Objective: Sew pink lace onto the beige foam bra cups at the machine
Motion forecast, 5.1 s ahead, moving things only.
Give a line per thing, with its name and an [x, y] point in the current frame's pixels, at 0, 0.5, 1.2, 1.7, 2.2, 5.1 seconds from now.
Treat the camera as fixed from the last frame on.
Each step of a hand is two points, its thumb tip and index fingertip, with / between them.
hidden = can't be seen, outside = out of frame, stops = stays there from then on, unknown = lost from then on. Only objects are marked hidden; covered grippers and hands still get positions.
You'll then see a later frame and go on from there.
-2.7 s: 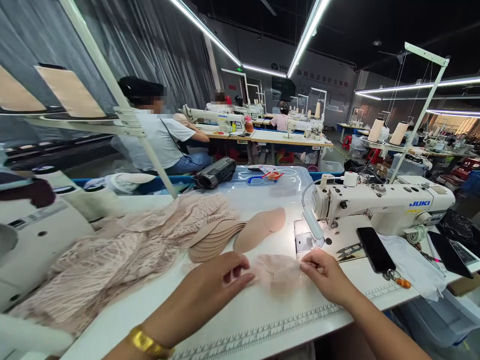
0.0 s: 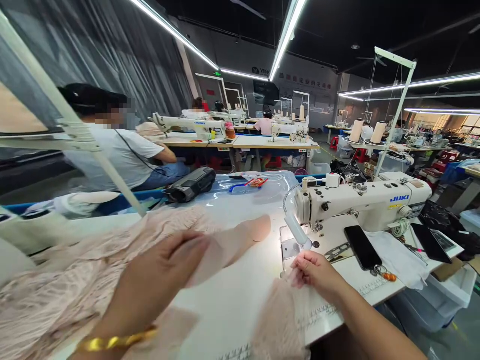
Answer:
pink lace piece: [278, 318] [291, 332] [253, 262] [251, 262] [252, 264] [273, 304]
beige foam bra cup: hidden [264, 331] [269, 276] [281, 263] [287, 268] [282, 303]
right hand: [297, 257]/[295, 268] [280, 297]/[283, 296] [291, 272]/[289, 280] [305, 264]/[295, 270] [310, 265]/[302, 272] [295, 331]/[307, 286]

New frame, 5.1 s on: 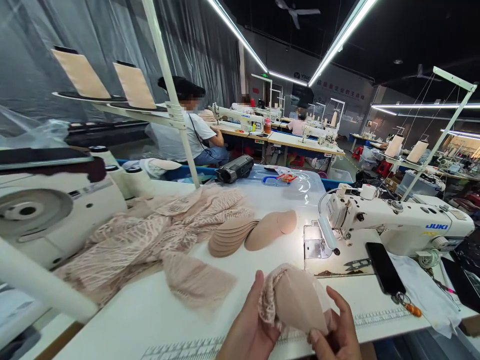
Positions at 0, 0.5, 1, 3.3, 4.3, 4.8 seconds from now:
pink lace piece: [293, 298] [299, 305] [303, 302] [320, 280] [320, 272] [324, 265]
beige foam bra cup: [300, 299] [307, 306] [311, 302] [318, 269] [319, 265] [321, 260]
right hand: [312, 332]/[324, 291] [322, 302]/[330, 272] [323, 301]/[332, 272] [338, 261]/[328, 266] [340, 268]/[338, 272] [340, 254]/[331, 250]

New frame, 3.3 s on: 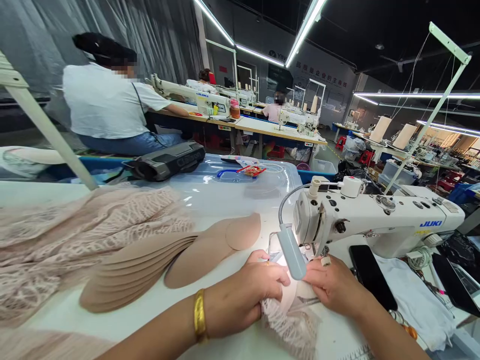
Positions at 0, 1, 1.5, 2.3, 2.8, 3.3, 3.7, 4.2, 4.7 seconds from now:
pink lace piece: [291, 316] [291, 302] [298, 288] [291, 288] [285, 281] [292, 286] [293, 287] [296, 285] [295, 283]
beige foam bra cup: [289, 298] [290, 292] [294, 282] [291, 286] [286, 282] [294, 287] [295, 287] [297, 285] [296, 283]
right hand: [317, 280]/[303, 290] [319, 291]/[317, 299] [320, 269]/[308, 265] [312, 278]/[299, 282] [312, 284]/[295, 286] [317, 278]/[300, 275] [318, 274]/[305, 271] [320, 270]/[308, 267] [318, 280]/[307, 281]

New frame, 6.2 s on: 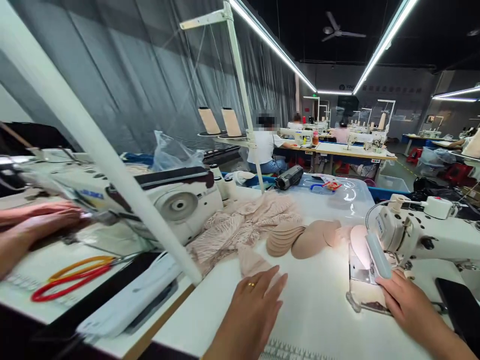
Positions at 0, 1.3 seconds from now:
pink lace piece: [253, 264] [314, 300]
left hand: [271, 296]/[289, 280] [310, 272]/[297, 291]
right hand: [388, 290]/[376, 290] [345, 309]/[338, 307]

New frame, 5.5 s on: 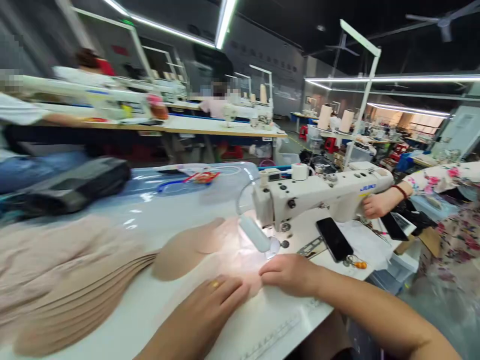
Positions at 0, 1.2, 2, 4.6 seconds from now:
pink lace piece: [234, 275] [213, 276] [228, 271] [227, 345]
beige foam bra cup: [247, 275] [254, 272] [259, 277] outside
left hand: [219, 305]/[240, 306] [250, 283]/[264, 285] unknown
right hand: [262, 283]/[261, 291] [282, 272]/[271, 280] [282, 264]/[281, 269] [253, 332]/[250, 306]

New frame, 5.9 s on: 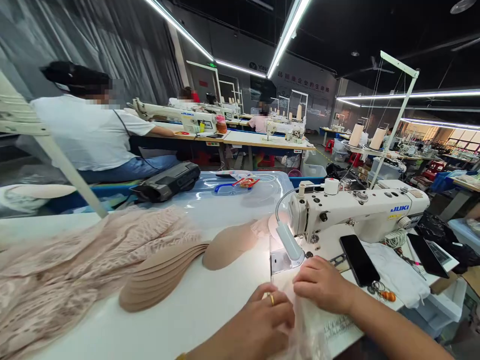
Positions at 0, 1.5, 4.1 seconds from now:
pink lace piece: [306, 320] [299, 304] hidden
beige foam bra cup: [289, 298] [300, 290] hidden
left hand: [280, 342]/[280, 345] [283, 298]/[283, 304] unknown
right hand: [296, 290]/[294, 296] [311, 267]/[299, 272] unknown

